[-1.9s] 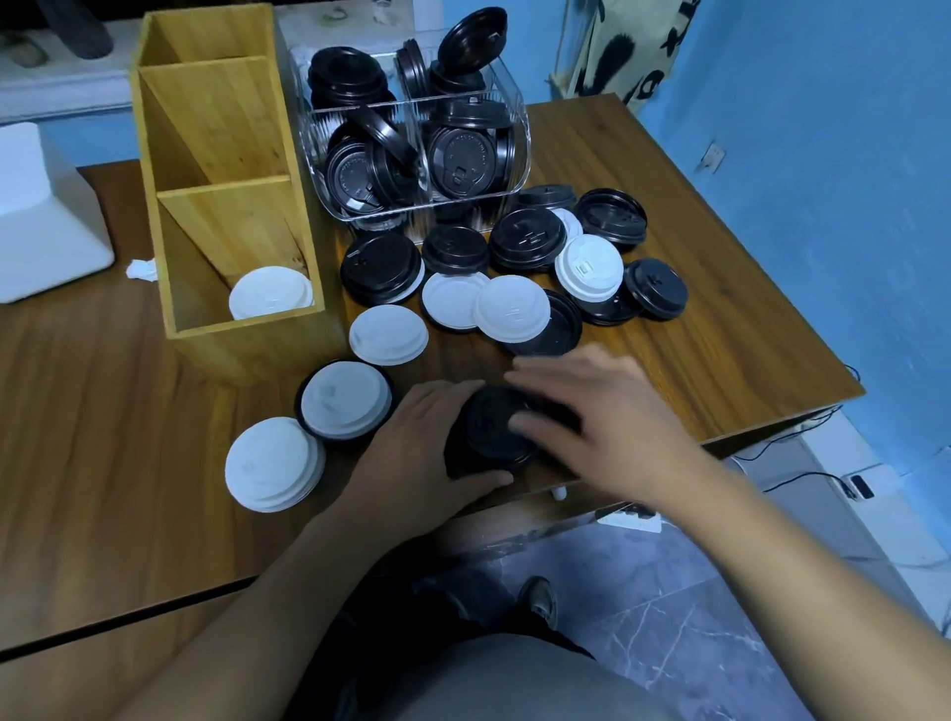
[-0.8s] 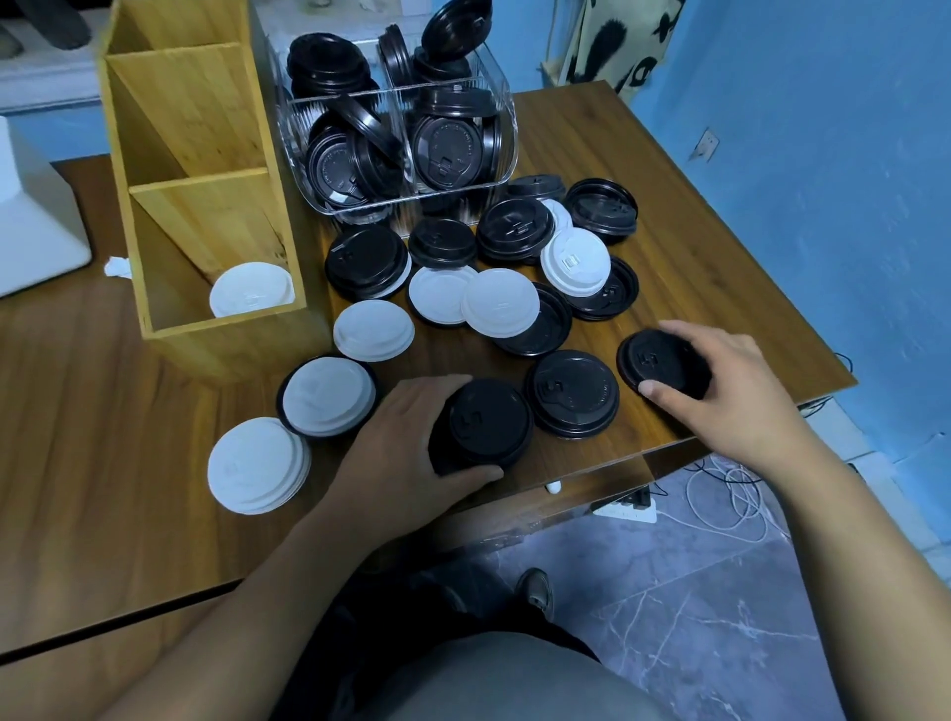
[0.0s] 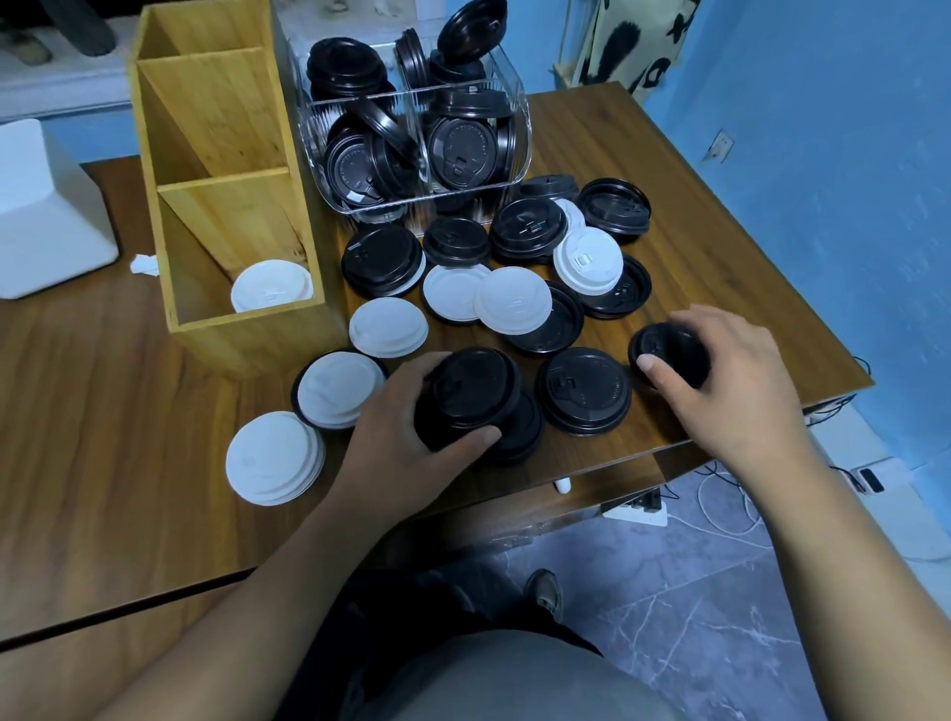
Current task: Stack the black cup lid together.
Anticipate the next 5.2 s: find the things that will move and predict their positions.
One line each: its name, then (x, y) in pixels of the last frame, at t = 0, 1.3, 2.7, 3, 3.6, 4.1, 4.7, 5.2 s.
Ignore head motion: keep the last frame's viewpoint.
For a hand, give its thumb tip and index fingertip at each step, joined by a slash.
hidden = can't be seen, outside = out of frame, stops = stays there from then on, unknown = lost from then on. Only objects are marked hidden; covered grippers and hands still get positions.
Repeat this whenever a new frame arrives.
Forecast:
stack of black cup lids: (471, 401) (494, 423) (489, 421) (486, 418) (482, 407) (477, 393) stops
black cup lid: (669, 355) (660, 356) (500, 407) (496, 405) (486, 390) (481, 376) (479, 382) hidden
black cup lid: (456, 241) (456, 241) (456, 241) (456, 241) (456, 241) (453, 235) (495, 313) (484, 379)
left hand: (498, 430)/(459, 359) (508, 466)/(474, 365) (514, 462)/(473, 361) (515, 462)/(478, 374) (503, 440)/(462, 354) (493, 426)/(450, 347) stops
right hand: (641, 361)/(669, 320) (506, 455)/(480, 381) (498, 446)/(483, 392) (500, 445)/(484, 397) (507, 351)/(492, 325) (443, 248)/(462, 217) (484, 342)/(498, 276) (466, 419)/(459, 340)

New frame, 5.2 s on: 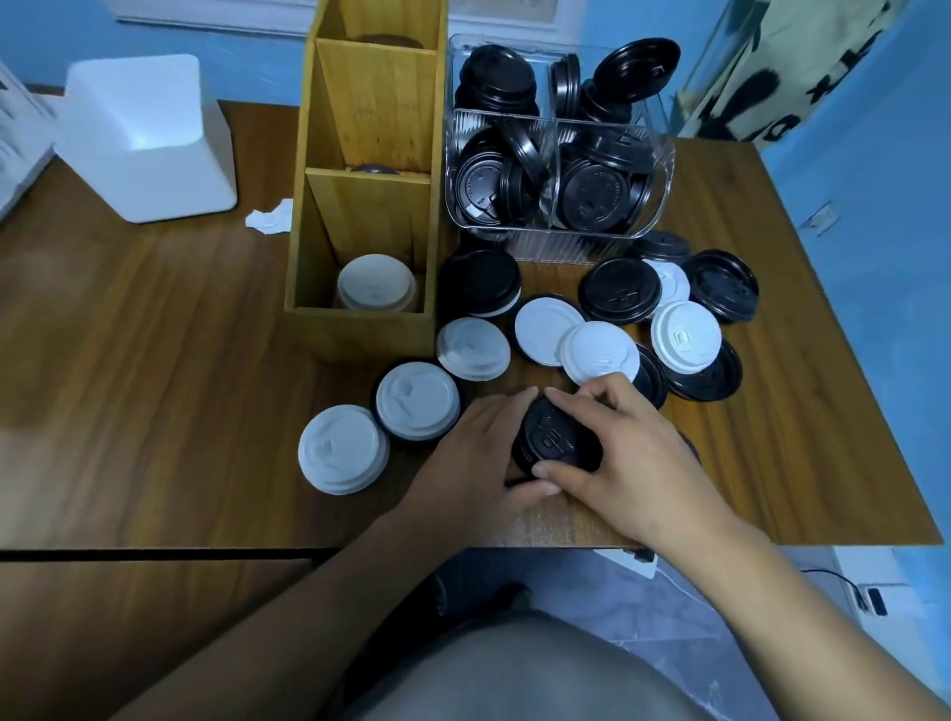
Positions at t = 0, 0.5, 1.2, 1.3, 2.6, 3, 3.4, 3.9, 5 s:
stack of black cup lids: (547, 444) (549, 442) (567, 429) (566, 429) (565, 429) (564, 431) (555, 437) (560, 442) (570, 430)
black cup lid: (559, 433) (561, 432) (576, 417) (575, 419) (572, 416) (571, 417) hidden hidden hidden
black cup lid: (721, 282) (721, 282) (726, 283) (721, 282) (742, 456) (759, 439) (573, 426) (571, 431) (572, 419)
left hand: (556, 482)/(530, 391) (563, 474)/(536, 391) (599, 456)/(563, 378) (597, 457)/(559, 380) (592, 466)/(547, 371) (591, 471)/(550, 383) (586, 472)/(547, 377) (594, 473)/(556, 386) (598, 470)/(556, 381)
right hand: (535, 470)/(546, 388) (539, 462)/(548, 383) (716, 293)/(737, 273) (703, 293)/(728, 274) (718, 471)/(773, 417) (723, 460)/(769, 398) (548, 461)/(560, 388) (557, 461)/(548, 386) (634, 245)/(672, 226)

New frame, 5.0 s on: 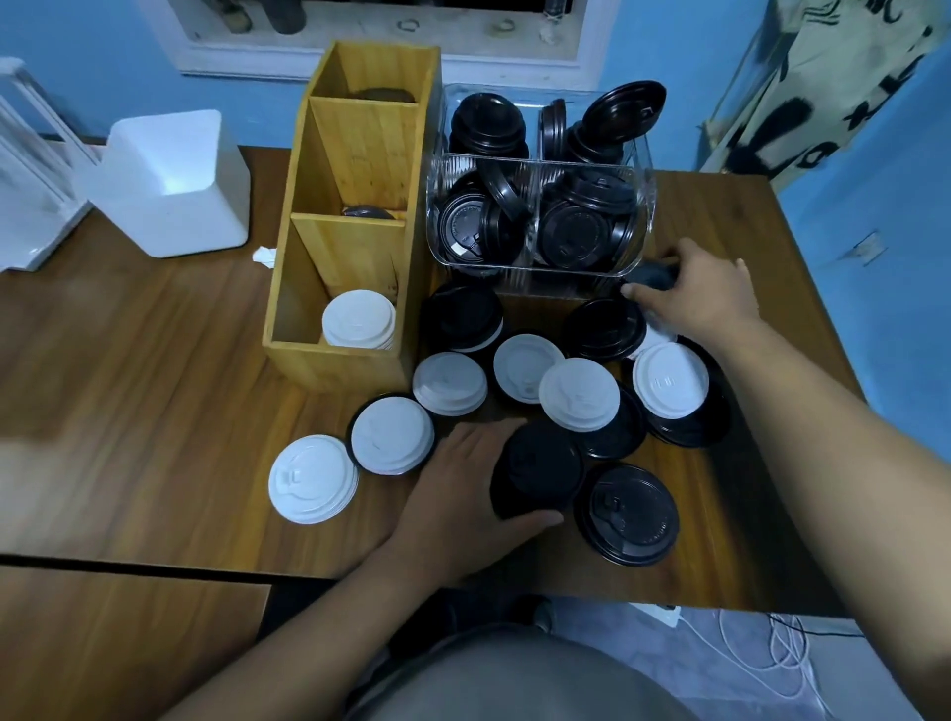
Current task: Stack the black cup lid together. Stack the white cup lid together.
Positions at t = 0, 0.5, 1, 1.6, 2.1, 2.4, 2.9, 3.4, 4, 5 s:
stack of black cup lids: (535, 471) (536, 472) (539, 477) (538, 475) (523, 477) (523, 478) (525, 484) (623, 468) (755, 486) (736, 495)
black cup lid: (649, 278) (703, 482) (716, 509) (710, 516) (576, 466) (542, 464) (534, 473) (634, 458) (762, 484) (756, 484)
white cup lid: (580, 394) (580, 394) (580, 394) (580, 394) (580, 394) (580, 394) (580, 394) (580, 394) (580, 394) (491, 485)
left hand: (560, 515)/(526, 420) (559, 516)/(523, 421) (560, 517)/(526, 426) (558, 518)/(527, 425) (564, 522)/(529, 423) (553, 514)/(527, 420) (540, 519)/(532, 431) (606, 509)/(583, 411) (553, 505)/(546, 463) (327, 530)/(310, 444)
right hand: (619, 284)/(663, 264) (679, 509)/(713, 458) (712, 548)/(740, 468) (693, 554)/(688, 469) (547, 486)/(573, 418) (506, 488)/(528, 412) (512, 509)/(528, 426) (600, 496)/(631, 406) (707, 496)/(765, 429) (480, 518)/(486, 452)

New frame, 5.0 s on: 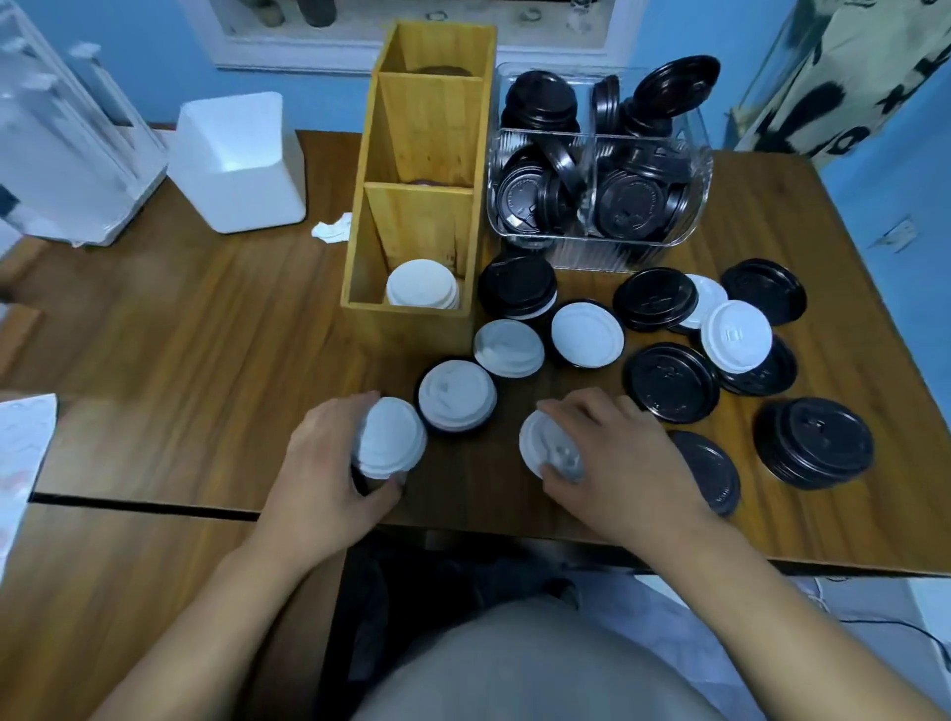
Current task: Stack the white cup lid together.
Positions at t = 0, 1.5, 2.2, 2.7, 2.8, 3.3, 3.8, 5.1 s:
stack of white cup lids: (388, 439) (507, 474) (504, 474) (512, 487) (520, 490) (538, 472) stops
white cup lid: (551, 443) (515, 467) (516, 469) (524, 483) (531, 486) hidden hidden hidden
white cup lid: (508, 348) (508, 348) (508, 348) (520, 345) (507, 354) (550, 458) (538, 462) hidden
white cup lid: (456, 394) (456, 394) (456, 394) (456, 394) (456, 394) (456, 394) (456, 394) (543, 445)
left hand: (400, 480)/(382, 401) (524, 513)/(491, 428) (512, 519)/(491, 435) (521, 533)/(499, 449) (530, 535)/(507, 451) (555, 518)/(515, 424) (550, 518)/(519, 436) (553, 518)/(517, 429)
right hand: (548, 469)/(548, 410) (492, 506)/(504, 429) (536, 388)/(516, 336) (515, 365)/(521, 322) (502, 371)/(507, 325) (534, 488)/(551, 414) (509, 500)/(532, 429) (542, 474)/(541, 409)

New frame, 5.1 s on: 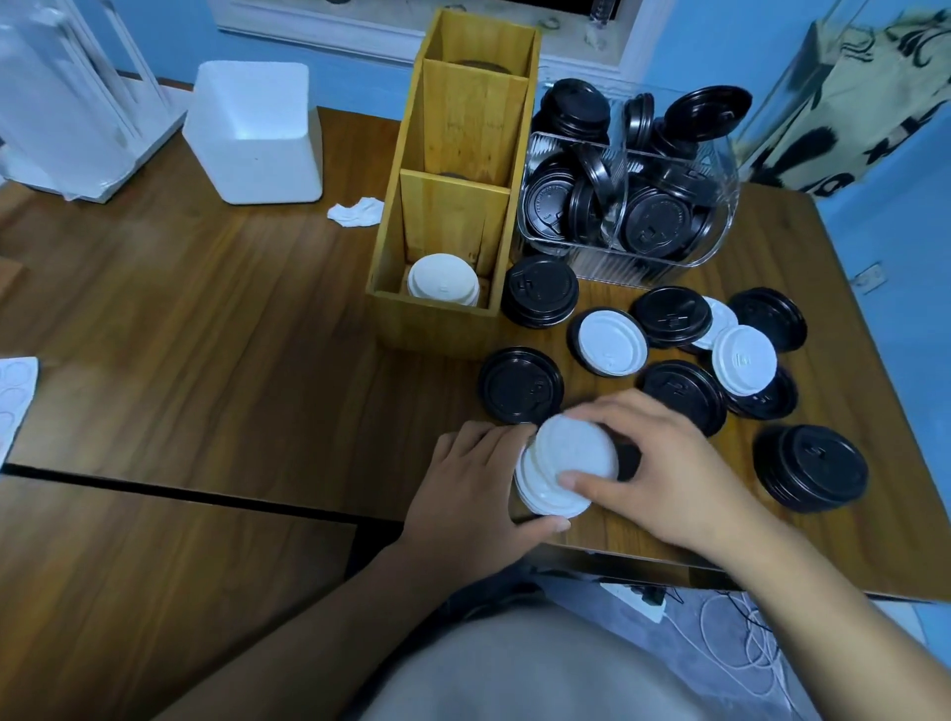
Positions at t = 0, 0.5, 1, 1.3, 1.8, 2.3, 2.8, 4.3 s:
white cup lid: (575, 453) (559, 470) (554, 468) (555, 468) (555, 467) (556, 467) (556, 467) hidden
white cup lid: (612, 342) (612, 342) (612, 342) (611, 330) (620, 323) (628, 420) (615, 413) (565, 453)
right hand: (563, 481)/(563, 416) (540, 507)/(537, 438) (612, 360)/(618, 332) (584, 349)/(602, 351) (598, 339)/(607, 349) (655, 394)/(639, 419) (663, 432)/(591, 391) (535, 498)/(536, 425)

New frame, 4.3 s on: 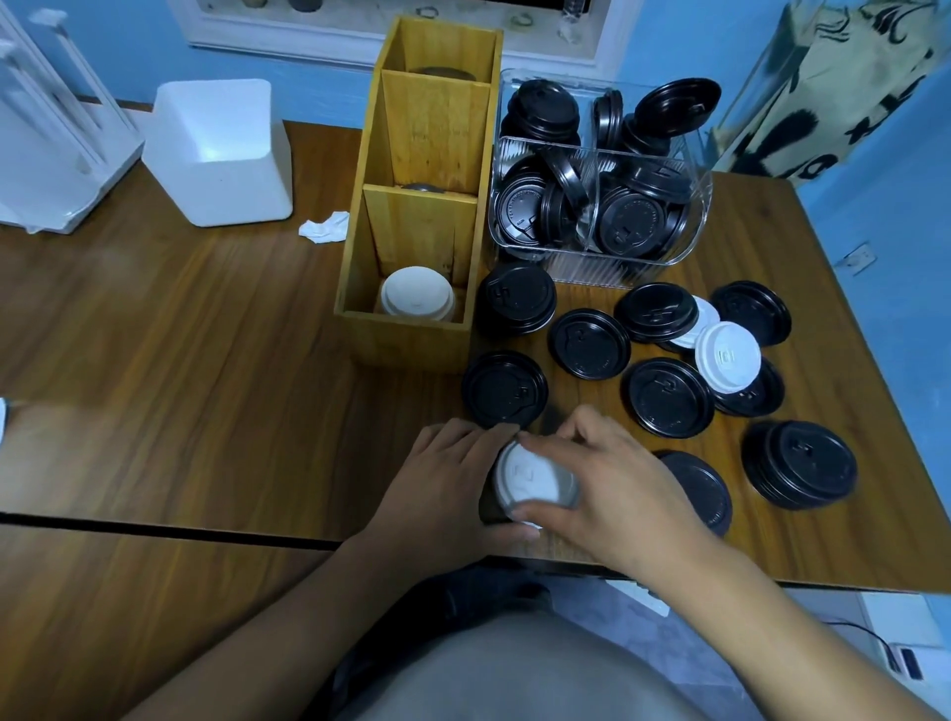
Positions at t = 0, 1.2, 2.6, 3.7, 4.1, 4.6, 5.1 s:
stack of white cup lids: (530, 482) (567, 472) stops
white cup lid: (535, 476) (576, 468) hidden hidden hidden hidden hidden
white cup lid: (728, 357) (738, 355) (573, 466) stops
white cup lid: (701, 318) (701, 318) (702, 322) (701, 347) (678, 331) (671, 336) (708, 367)
left hand: (538, 534)/(511, 431) (578, 521)/(550, 427) stops
right hand: (516, 516)/(517, 438) (706, 390)/(741, 308) (680, 344)/(699, 284) (679, 356)/(711, 295) (649, 349)/(680, 283) (646, 338)/(672, 291) (698, 400)/(694, 282)

